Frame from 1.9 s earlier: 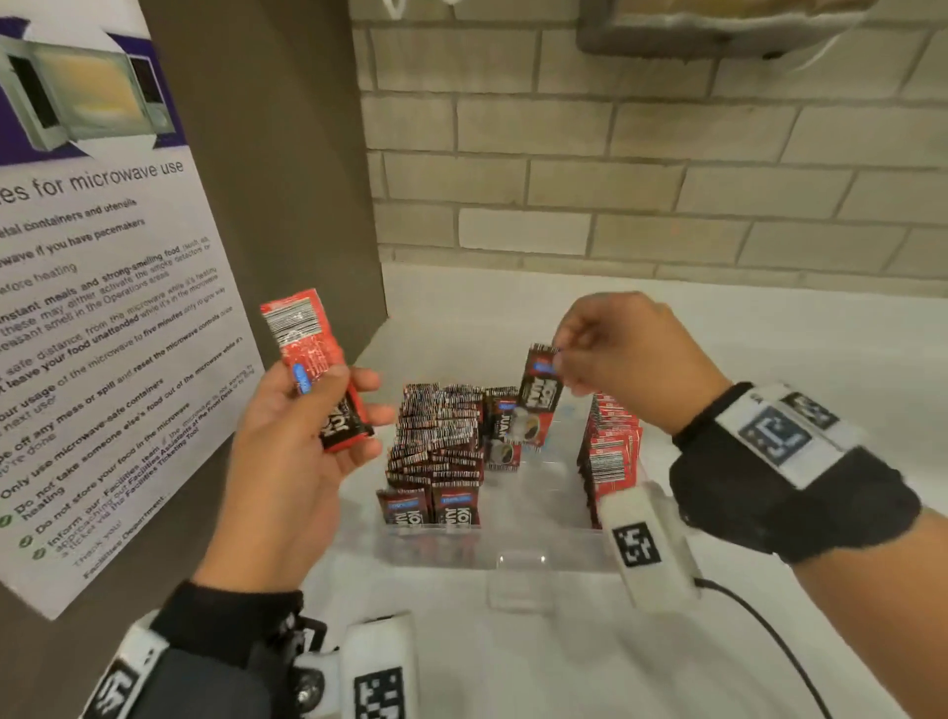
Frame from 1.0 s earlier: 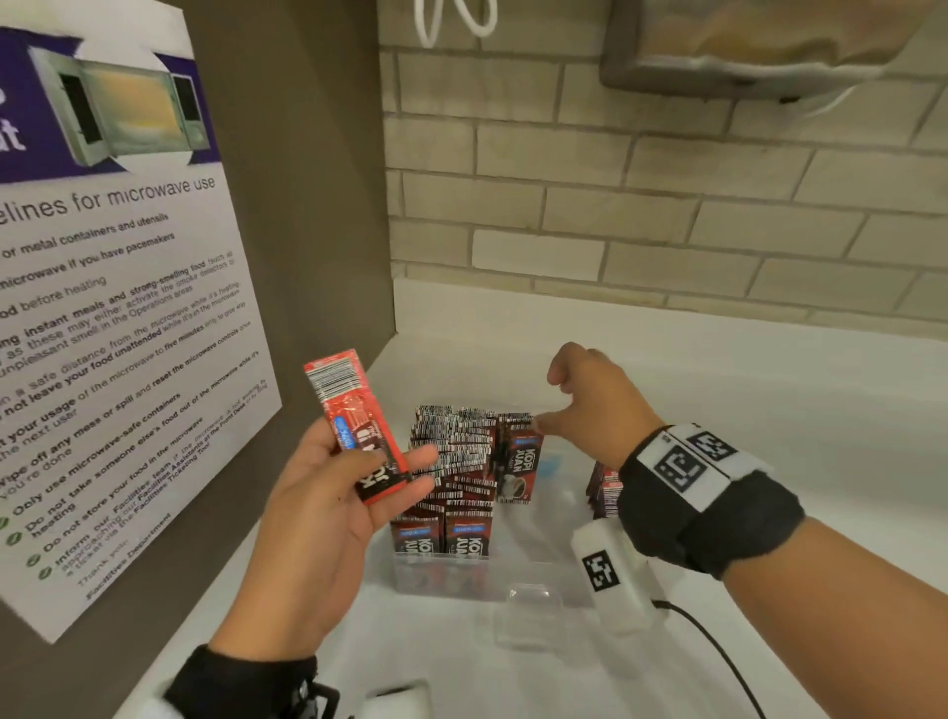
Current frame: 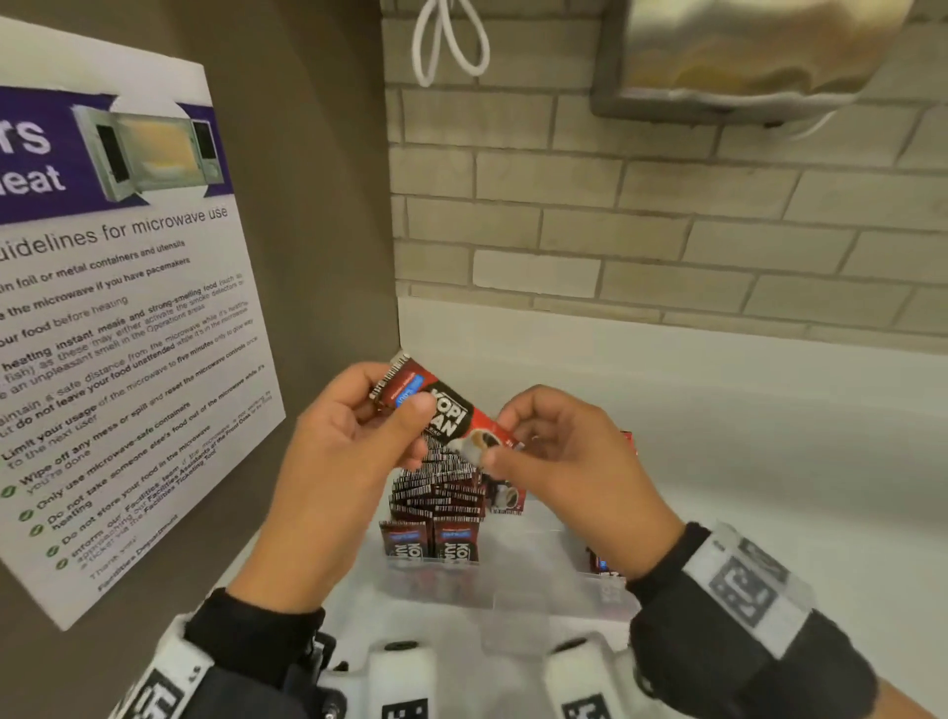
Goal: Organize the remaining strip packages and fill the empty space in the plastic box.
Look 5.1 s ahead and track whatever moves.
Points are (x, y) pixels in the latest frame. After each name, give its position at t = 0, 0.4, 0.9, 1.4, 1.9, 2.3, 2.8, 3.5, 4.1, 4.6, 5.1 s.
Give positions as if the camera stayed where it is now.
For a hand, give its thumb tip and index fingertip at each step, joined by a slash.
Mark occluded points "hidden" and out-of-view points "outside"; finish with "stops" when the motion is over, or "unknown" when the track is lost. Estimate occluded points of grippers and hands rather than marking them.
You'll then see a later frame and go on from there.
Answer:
red and black coffee sachet: (446, 415) (501, 415) (517, 472) (508, 480) (512, 476) (518, 467) stops
bunch of red coffee sachets: (600, 563) (600, 563) (600, 563) (600, 563) (600, 563) (600, 563) (600, 563) (600, 563) (600, 563) (651, 511) (665, 514)
left hand: (435, 405)/(427, 388) (485, 413)/(466, 364) (440, 604)/(385, 461) (454, 583)/(411, 474) (450, 590)/(432, 491) (447, 584)/(413, 476) (374, 485)/(441, 480) (362, 466)/(400, 452) (554, 510)/(579, 476) (622, 511)/(610, 455) (638, 527)/(640, 489)
right hand: (471, 458)/(491, 442) (511, 379)/(513, 372) (539, 438)/(533, 440) (528, 448)/(529, 436) (516, 457)/(537, 422) (504, 452)/(546, 413) (487, 539)/(479, 531) (459, 556)/(449, 501) (650, 481)/(633, 449) (631, 508)/(632, 460) (639, 517)/(648, 494)

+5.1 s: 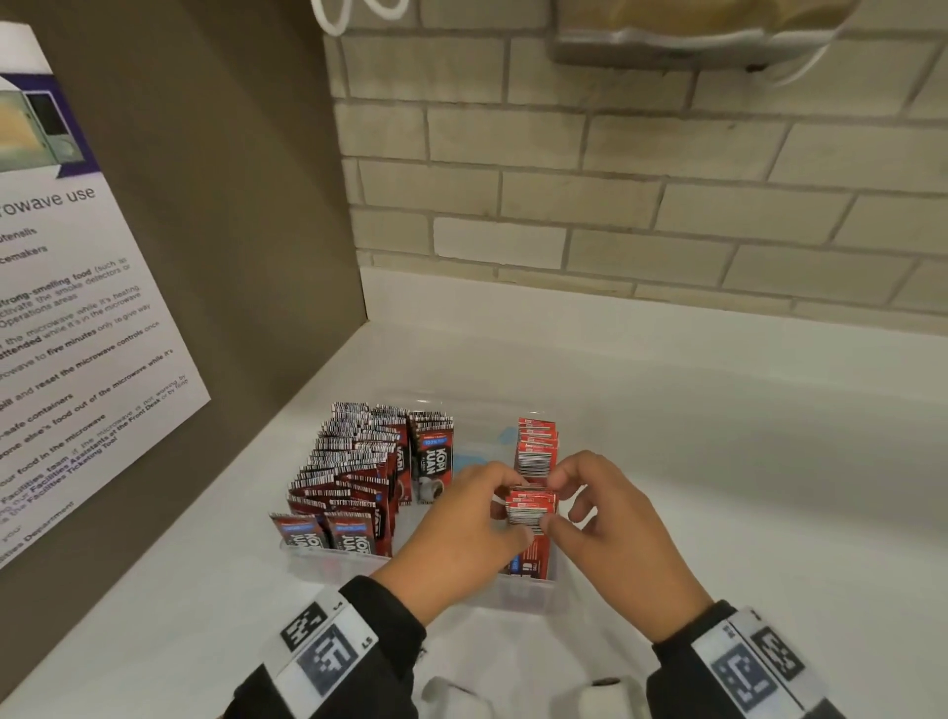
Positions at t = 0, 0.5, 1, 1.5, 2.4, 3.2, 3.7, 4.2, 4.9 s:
bunch of red coffee sachets: (530, 525) (519, 530) (424, 433) (256, 322) (286, 344) (320, 402) (152, 422) (148, 445) (255, 421)
red and black coffee sachet: hidden hidden hidden hidden (363, 335) (439, 357) (435, 468) (426, 472) hidden
left hand: (539, 523)/(543, 486) (520, 507)/(529, 495) (431, 429)/(424, 381) (319, 332)/(350, 327) (360, 348)/(367, 319) (381, 430)/(378, 372) (221, 429)/(234, 382) (217, 454)/(238, 404) (321, 437)/(332, 390)
right hand: (540, 514)/(543, 494) (540, 510)/(548, 476) (408, 481)/(420, 395) (264, 374)/(353, 356) (357, 396)/(342, 338) (479, 346)/(489, 328) (456, 452)/(449, 446) (440, 450)/(450, 437) (308, 480)/(327, 439)

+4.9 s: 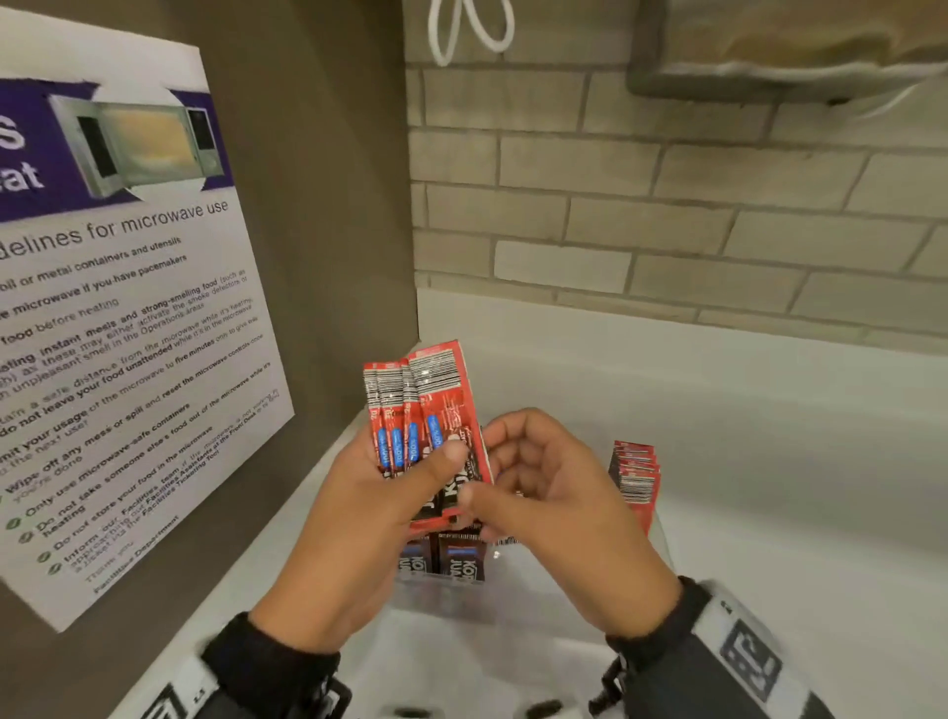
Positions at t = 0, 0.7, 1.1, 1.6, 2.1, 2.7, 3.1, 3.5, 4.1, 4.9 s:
bunch of red coffee sachets: (425, 433) (404, 429) (411, 434) (318, 431) (325, 458) (375, 453) (410, 432) (388, 415) (402, 453) (333, 469)
red and black coffee sachet: (452, 422) (470, 415) (529, 402) (533, 477) (513, 497) (514, 500) (514, 500) (514, 500) (514, 500) hidden
red and black coffee sachet: hidden hidden hidden (332, 433) (339, 460) (387, 455) (478, 406) (450, 417) (545, 353) (507, 506)
left hand: (463, 453)/(459, 405) (458, 435)/(454, 394) (473, 449)/(454, 397) (326, 383)/(359, 398) (350, 444)/(376, 432) (381, 430)/(418, 424) (433, 406)/(460, 387) (435, 399)/(448, 382) (439, 447)/(442, 417) (366, 467)/(372, 436)
right hand: (448, 498)/(466, 455) (502, 467)/(516, 453) (574, 384)/(587, 351) (540, 455)/(561, 441) (523, 481)/(539, 461) (545, 426)/(563, 422) (466, 455)/(481, 423) (471, 459)/(495, 419) (599, 329)/(612, 308) (526, 473)/(529, 457)

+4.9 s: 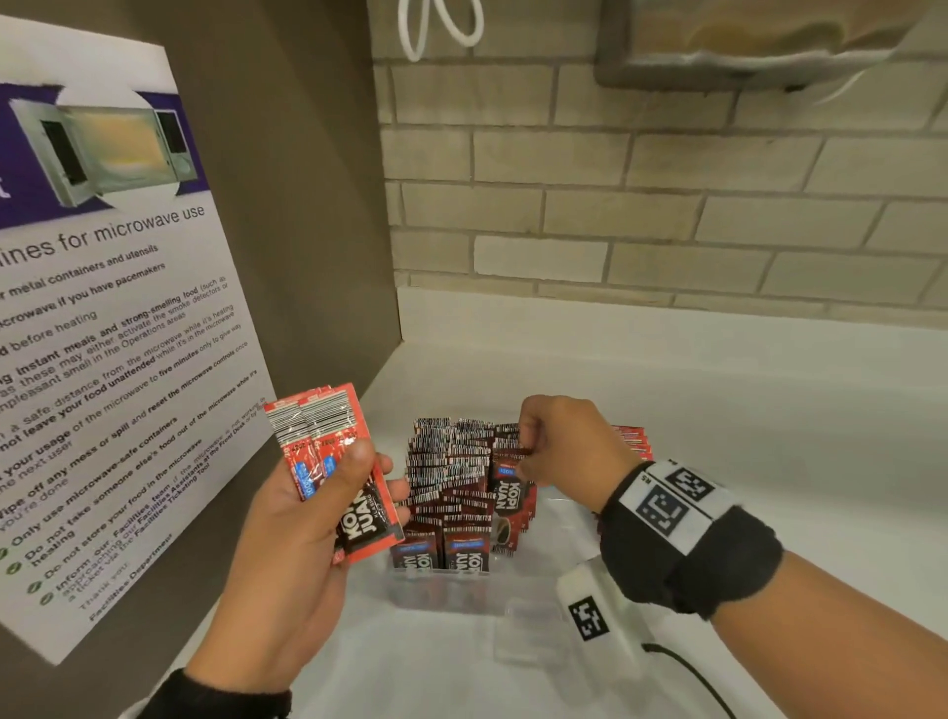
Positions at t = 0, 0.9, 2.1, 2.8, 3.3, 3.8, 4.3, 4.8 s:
bunch of red coffee sachets: (338, 471) (389, 432) (351, 420) (275, 511) (310, 559) (346, 561) (348, 564) (339, 563)
red and black coffee sachet: hidden (411, 433) (464, 374) (515, 511) (511, 500) stops
left hand: (374, 467)/(372, 436) (427, 420)/(443, 402) (416, 412)/(402, 391) (318, 489)/(328, 487) (358, 537)/(353, 528) (401, 562)/(386, 543) (403, 562)/(388, 541) (376, 554)/(381, 541)
right hand: (523, 463)/(527, 447) (411, 496)/(438, 441) (502, 363)/(515, 304) (513, 533)/(534, 516) (510, 558)/(514, 533) (487, 548)/(496, 514) (497, 522)/(508, 510) (503, 557)/(510, 547)

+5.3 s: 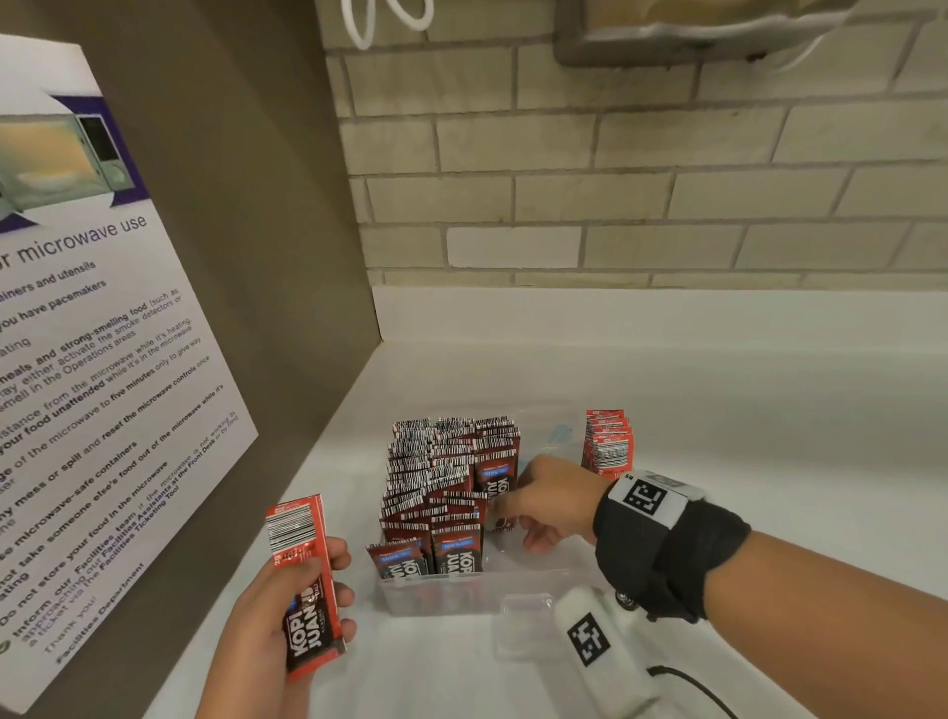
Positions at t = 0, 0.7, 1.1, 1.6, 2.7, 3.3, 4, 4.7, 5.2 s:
bunch of red coffee sachets: (304, 584) (279, 504) (395, 426) (399, 482) hidden hidden hidden hidden hidden
red and black coffee sachet: hidden hidden (435, 424) (393, 413) (506, 507) (497, 496) stops
red and black coffee sachet: hidden hidden hidden hidden (307, 503) (318, 513) (322, 505) (439, 532) (486, 468)
left hand: (323, 554)/(347, 550) (284, 490)/(312, 463) (435, 421)/(439, 396) (399, 403)/(425, 375) (347, 483)/(353, 463) (354, 494)/(364, 475) (339, 497)/(372, 468) (468, 531)/(486, 498) (487, 443)/(479, 408)
right hand: (485, 511)/(498, 512) (527, 433)/(537, 418) (440, 486)/(453, 463) (429, 470)/(434, 430) (516, 485)/(524, 472) (505, 470)/(533, 456) (499, 454)/(530, 448) (451, 467)/(424, 437) (471, 468)/(482, 456)

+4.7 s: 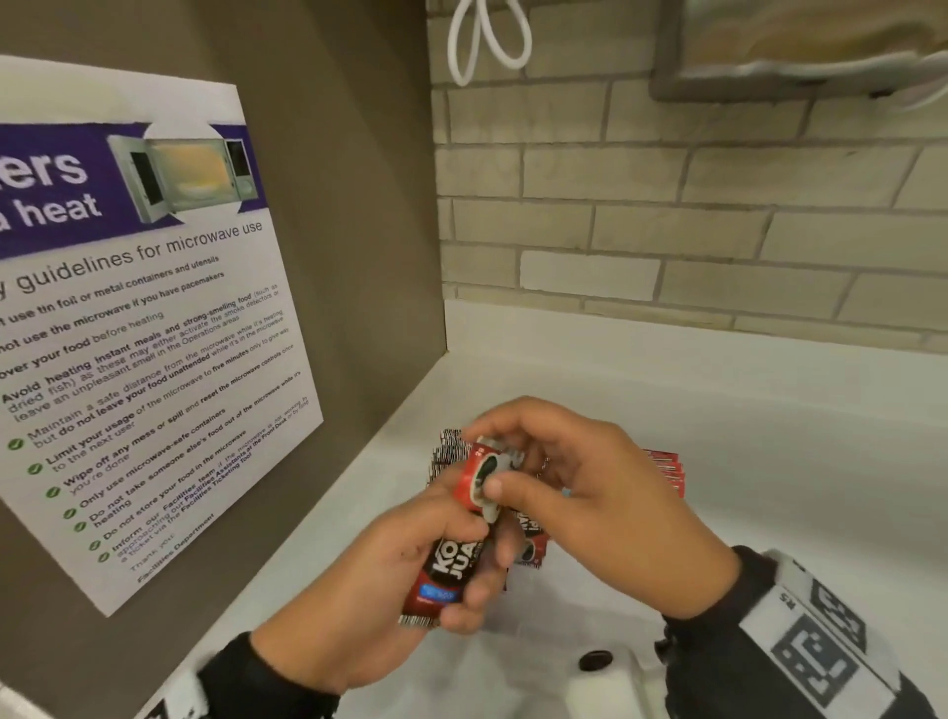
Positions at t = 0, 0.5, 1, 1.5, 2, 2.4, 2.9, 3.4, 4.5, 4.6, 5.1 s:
red and black coffee sachet: (461, 537) (515, 486) (549, 538) (529, 529) (530, 527) (532, 530) stops
bunch of red coffee sachets: (667, 473) (667, 473) (667, 473) (667, 473) (667, 473) (667, 473) (679, 504) (668, 531) (664, 488) (644, 494) (533, 430)
left hand: (486, 540)/(510, 513) (517, 459)/(514, 424) (383, 541)/(371, 464) (415, 612)/(414, 507) (374, 563)/(371, 484) (598, 562)/(618, 485) (684, 557)/(714, 494) (633, 570)/(666, 516) (654, 427)/(638, 338) (654, 442)/(646, 373) (556, 463)/(565, 411)
right hand: (482, 477)/(459, 444) (501, 482)/(511, 471) (561, 538)/(585, 530) (532, 535)/(555, 523) (541, 538)/(578, 522) (670, 504)/(662, 445) (663, 501)/(639, 455) (653, 515)/(616, 485) (671, 435)/(648, 413) (653, 422)/(623, 391) (562, 391)/(572, 340)

